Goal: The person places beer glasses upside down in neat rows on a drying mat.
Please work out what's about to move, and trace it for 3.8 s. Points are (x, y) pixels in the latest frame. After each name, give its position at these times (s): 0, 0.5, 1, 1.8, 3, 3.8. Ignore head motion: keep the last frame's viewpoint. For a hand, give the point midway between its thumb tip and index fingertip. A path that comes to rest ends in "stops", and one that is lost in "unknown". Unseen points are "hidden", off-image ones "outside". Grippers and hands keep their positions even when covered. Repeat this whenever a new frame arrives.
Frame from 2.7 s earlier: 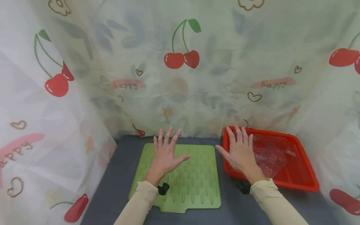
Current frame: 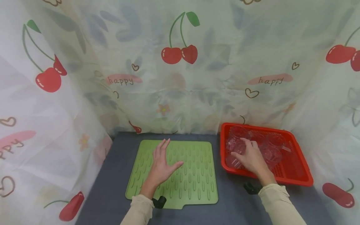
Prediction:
clear glass beer mug: (237, 154) (238, 149) (235, 144) (222, 142) (202, 149) (196, 150)
left hand: (176, 149) (175, 148) (176, 147) (179, 142) (189, 145) (191, 149)
right hand: (234, 145) (238, 141) (238, 136) (230, 136) (215, 141) (209, 142)

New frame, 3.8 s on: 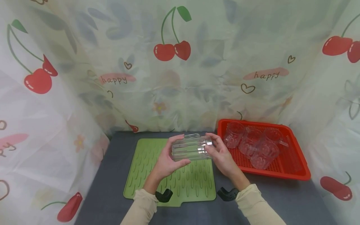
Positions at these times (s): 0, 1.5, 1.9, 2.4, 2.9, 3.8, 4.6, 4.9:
clear glass beer mug: (192, 148) (177, 143) (165, 135) (151, 131) (147, 135) (146, 139) stops
left hand: (187, 147) (174, 141) (165, 132) (154, 127) (150, 129) (150, 133) stops
right hand: (205, 140) (203, 146) (210, 148) (217, 148) (222, 147) (228, 148) stops

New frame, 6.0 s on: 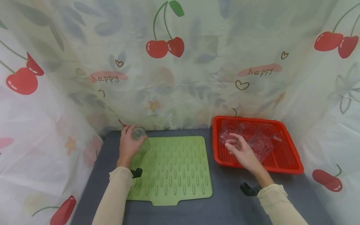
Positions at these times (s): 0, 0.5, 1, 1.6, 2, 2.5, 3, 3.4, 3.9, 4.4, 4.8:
left hand: (143, 129) (142, 127) (150, 137) (162, 149) (163, 149) stops
right hand: (226, 138) (226, 134) (228, 129) (225, 124) (224, 122) (223, 123) (224, 124) (223, 126) (224, 126) (227, 124) (229, 122)

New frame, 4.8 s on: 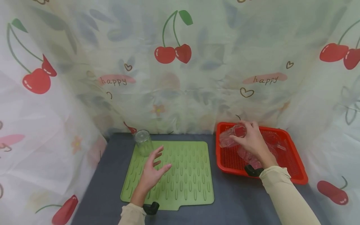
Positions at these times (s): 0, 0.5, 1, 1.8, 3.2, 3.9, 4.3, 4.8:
clear glass beer mug: (233, 136) (227, 135) (219, 137) (204, 142) (189, 153) (185, 155) (183, 156) (182, 157)
right hand: (233, 129) (232, 129) (227, 130) (215, 136) (203, 146) (198, 149) (196, 152) (196, 154)

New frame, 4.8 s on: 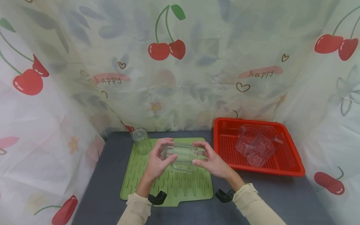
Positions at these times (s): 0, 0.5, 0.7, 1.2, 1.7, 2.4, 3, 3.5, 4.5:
clear glass beer mug: (179, 154) (178, 153) (175, 150) (171, 144) (169, 143) stops
left hand: (175, 148) (175, 147) (173, 144) (170, 139) (170, 137) (171, 133) (172, 134) stops
right hand: (193, 150) (200, 148) (205, 146) (212, 143) (213, 142) (217, 141) (217, 142) (217, 142) (220, 140)

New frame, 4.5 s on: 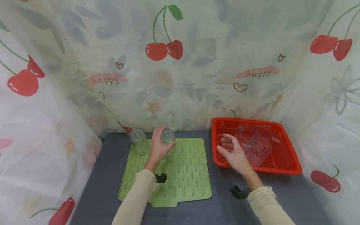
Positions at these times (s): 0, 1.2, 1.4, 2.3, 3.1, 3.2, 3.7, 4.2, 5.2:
clear glass beer mug: (259, 152) (259, 152) (259, 152) (257, 152) (256, 152) (256, 152) (254, 150) (248, 143) (228, 140)
left hand: (172, 133) (166, 148) (166, 149) (166, 152) (163, 152) (163, 152) (163, 153) (165, 153) (166, 151)
right hand: (219, 140) (244, 134) (247, 135) (251, 143) (251, 143) (251, 143) (252, 138) (248, 133) (237, 132)

